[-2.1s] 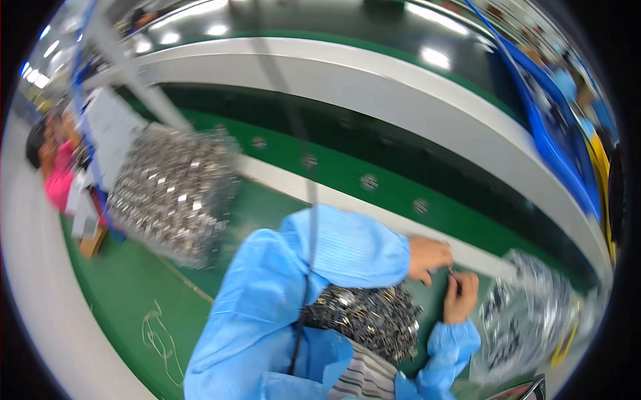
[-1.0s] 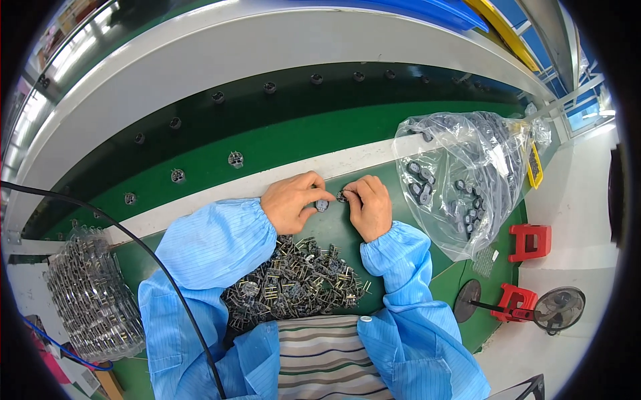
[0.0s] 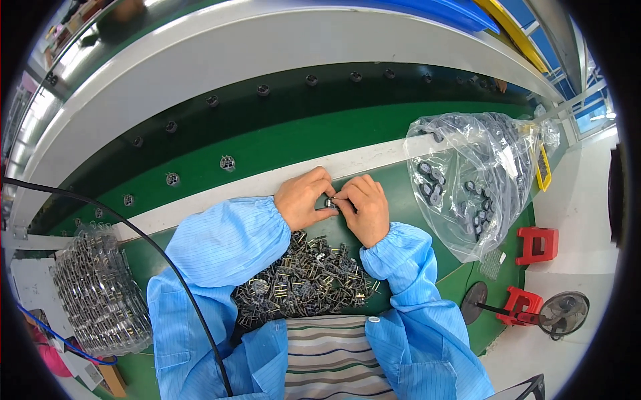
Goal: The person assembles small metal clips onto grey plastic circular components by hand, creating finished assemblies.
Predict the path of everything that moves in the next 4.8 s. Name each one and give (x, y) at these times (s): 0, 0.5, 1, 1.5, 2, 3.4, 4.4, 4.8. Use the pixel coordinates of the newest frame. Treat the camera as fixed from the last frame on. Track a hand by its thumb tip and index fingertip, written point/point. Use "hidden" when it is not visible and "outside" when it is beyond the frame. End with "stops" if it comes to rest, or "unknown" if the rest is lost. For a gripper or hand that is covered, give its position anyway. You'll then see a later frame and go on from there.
grey round plastic cap: (329, 203) (279, 145) (148, 193) stops
grey round plastic cap: hidden hidden hidden (335, 197) (335, 197) (332, 206) (262, 150) (262, 150)
grey round plastic cap: hidden hidden hidden (327, 196) (323, 192) (318, 206) (297, 207) (324, 200)
small pronged metal clip: (330, 202) (270, 144) hidden hidden hidden hidden hidden hidden
small pronged metal clip: hidden hidden hidden (332, 253) (348, 210) (332, 206) hidden hidden
left hand: (330, 214)/(327, 197) (270, 153)/(265, 136) (327, 209)/(333, 169) (325, 209)/(329, 189) (325, 205)/(331, 182) (328, 219)/(329, 200) (298, 219)/(303, 193) (319, 209)/(320, 198)
right hand: (335, 202)/(338, 198) (414, 167)/(428, 153) (350, 196)/(351, 180) (334, 257)/(338, 248) (351, 208)/(360, 208) (336, 204)/(341, 202) (341, 209)/(346, 204) (344, 205)/(349, 201)

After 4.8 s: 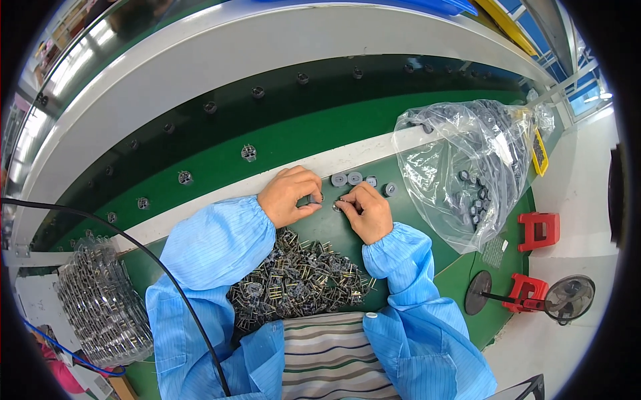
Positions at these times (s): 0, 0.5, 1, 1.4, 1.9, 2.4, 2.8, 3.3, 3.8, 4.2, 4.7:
grey round plastic cap: (316, 199) (318, 199) (315, 205) (313, 204) (314, 207) (309, 206) (309, 199) (260, 152) stops
grey round plastic cap: (355, 178) (355, 178) (355, 178) (355, 178) (355, 178) (355, 178) (355, 178) (355, 178) (322, 204) (322, 211) (321, 209)
grey round plastic cap: (339, 179) (339, 179) (339, 179) (339, 179) (339, 179) (339, 179) (339, 179) (339, 179) (311, 193) (308, 208) (308, 208)
small pronged metal clip: (337, 205) (339, 204) (327, 206) (319, 204) (321, 207) (320, 206) (320, 196) hidden hidden hidden hidden
small pronged metal clip: hidden hidden hidden hidden hidden hidden hidden (333, 221) (350, 204) (338, 210) (324, 209)
right hand: (340, 203)/(345, 199) (346, 199)/(348, 197) (329, 203)/(332, 199) (324, 199)/(328, 195) (326, 202)/(330, 198) (324, 205)/(330, 201) (332, 213)/(339, 206) (333, 220)/(334, 219) (357, 210)/(361, 206) (344, 207)/(348, 202) (329, 209)/(334, 205)

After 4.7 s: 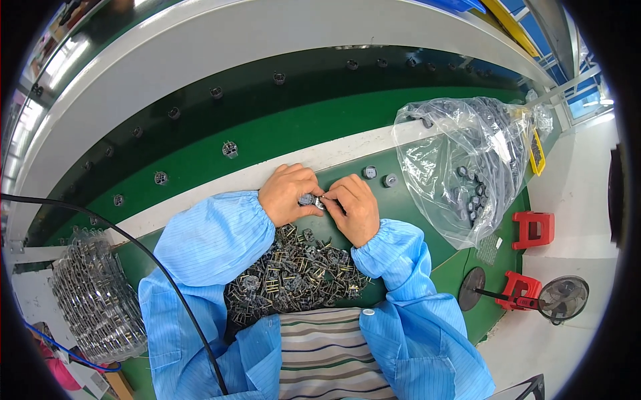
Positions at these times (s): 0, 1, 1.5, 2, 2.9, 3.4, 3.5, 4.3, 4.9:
grey round plastic cap: (319, 202) (193, 165) stops
grey round plastic cap: (306, 200) (289, 202) (307, 192) (311, 196) (310, 198) (281, 152) (267, 146) (194, 170) (194, 170)
grey round plastic cap: (369, 173) (369, 173) (369, 173) (369, 173) (369, 173) (352, 176) (346, 177) (312, 184) (312, 196)
small pronged metal clip: hidden (336, 192) (330, 200) (328, 197) (317, 196) (285, 148) (272, 143) hidden hidden
small pronged metal clip: hidden hidden hidden hidden hidden hidden hidden (339, 212) (323, 199)
left hand: (318, 215)/(321, 195) (286, 212)/(300, 193) (310, 208)/(315, 182) (307, 208)/(324, 189) (315, 207)/(314, 189) (287, 162)/(281, 147) (271, 152)/(267, 139) (312, 197)/(318, 173) (312, 207)/(310, 189)
right hand: (325, 201)/(331, 197) (336, 199)/(343, 197) (335, 198)/(337, 191) (334, 197)/(337, 191) (324, 196)/(328, 191) (367, 171)/(366, 158) (347, 180)/(346, 165) (344, 207)/(341, 205) (325, 199)/(330, 193)

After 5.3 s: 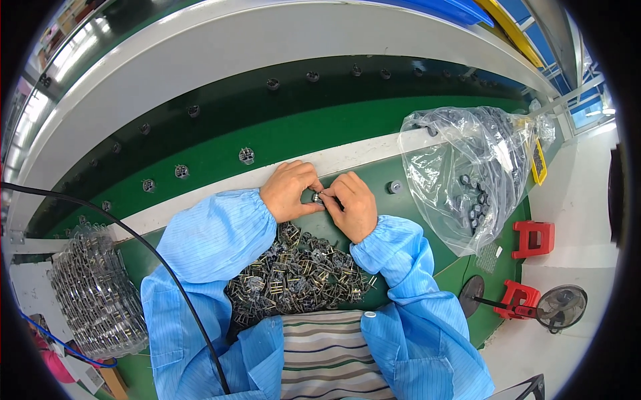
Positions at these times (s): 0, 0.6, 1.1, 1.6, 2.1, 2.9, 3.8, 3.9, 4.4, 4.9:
grey round plastic cap: (319, 198) (272, 184) (221, 169) stops
grey round plastic cap: (394, 187) (360, 184) (305, 186) (304, 186) (314, 189) (315, 193) (291, 146) (281, 140) (272, 149) (255, 166)
small pronged metal clip: hidden hidden hidden (303, 224) (334, 203) (317, 193) (275, 146) (265, 140) hidden hidden
small pronged metal clip: hidden hidden hidden hidden (351, 137) (351, 137) (340, 145) (345, 174) (367, 207) (367, 207)
clear plastic bag of grey caps: (469, 174) (469, 174) (469, 174) (469, 174) (469, 174) (469, 174) (469, 174) (469, 174) (476, 165) (483, 167)
left hand: (318, 209)/(316, 192) (290, 164)/(291, 134) (317, 193)/(315, 179) (308, 199)/(316, 176) (316, 204)/(318, 181) (317, 206)/(311, 187) (275, 155)/(268, 143) (267, 150)/(258, 140) (290, 169)/(298, 154) (292, 170)/(300, 157)
right hand: (325, 196)/(330, 194) (360, 190)/(362, 177) (316, 222)/(317, 211) (314, 227)/(316, 222) (342, 200)/(348, 195) (321, 191)/(326, 186) (334, 151)/(336, 144) (341, 176)/(341, 171) (429, 150)/(440, 139) (474, 110)/(465, 108)

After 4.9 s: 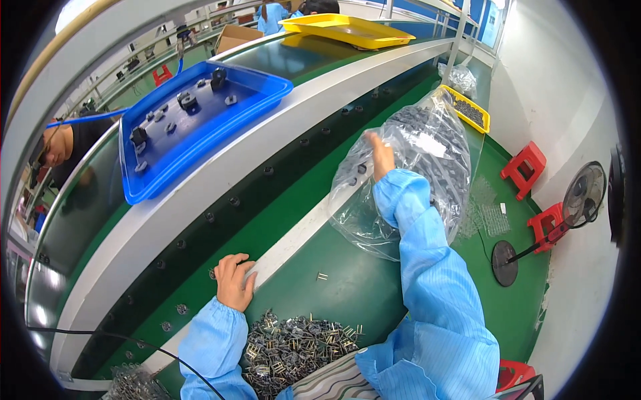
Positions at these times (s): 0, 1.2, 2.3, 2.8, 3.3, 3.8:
clear plastic bag of grey caps: (411, 172) (401, 168) (401, 176) (398, 189) stops
right hand: (372, 133)/(367, 135) (363, 163)/(364, 149) (379, 197)/(380, 184) (336, 208)/(335, 200) (329, 237)/(329, 234) (321, 225)/(314, 217)

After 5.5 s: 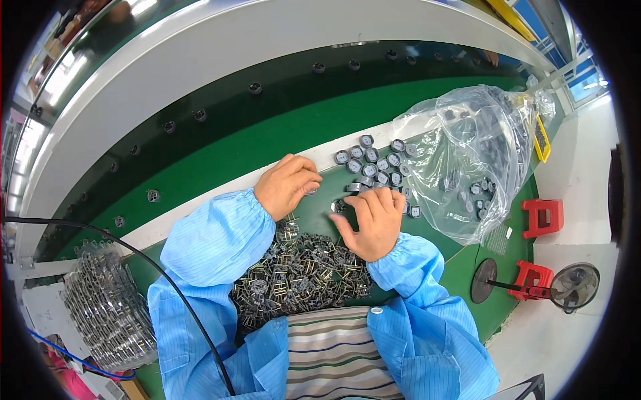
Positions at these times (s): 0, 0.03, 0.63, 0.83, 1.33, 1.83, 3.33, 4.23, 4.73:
grey round plastic cap: (311, 190) (311, 190) (307, 192) (312, 195) (307, 194) (257, 140) (216, 157) stops
small pronged metal clip: (339, 206) (339, 206) (337, 206) (329, 202) (318, 196) (261, 138) hidden hidden hidden
small pronged metal clip: hidden hidden hidden hidden hidden hidden (330, 218) (322, 196) (323, 193)
left hand: (313, 188)/(319, 178) (312, 188)/(318, 177) (311, 211)/(315, 189) (318, 211)/(315, 189) (321, 210)/(313, 189) (271, 150)/(261, 137) (310, 204)/(320, 183) (318, 210)/(319, 192) (317, 207)/(318, 190)
right hand: (342, 216)/(346, 204) (342, 213)/(349, 201) (343, 206)/(345, 197) (336, 199)/(337, 193) (323, 194)/(323, 187) (348, 176)/(349, 150) (335, 215)/(337, 210) (329, 196)/(335, 195) (326, 202)/(329, 186)

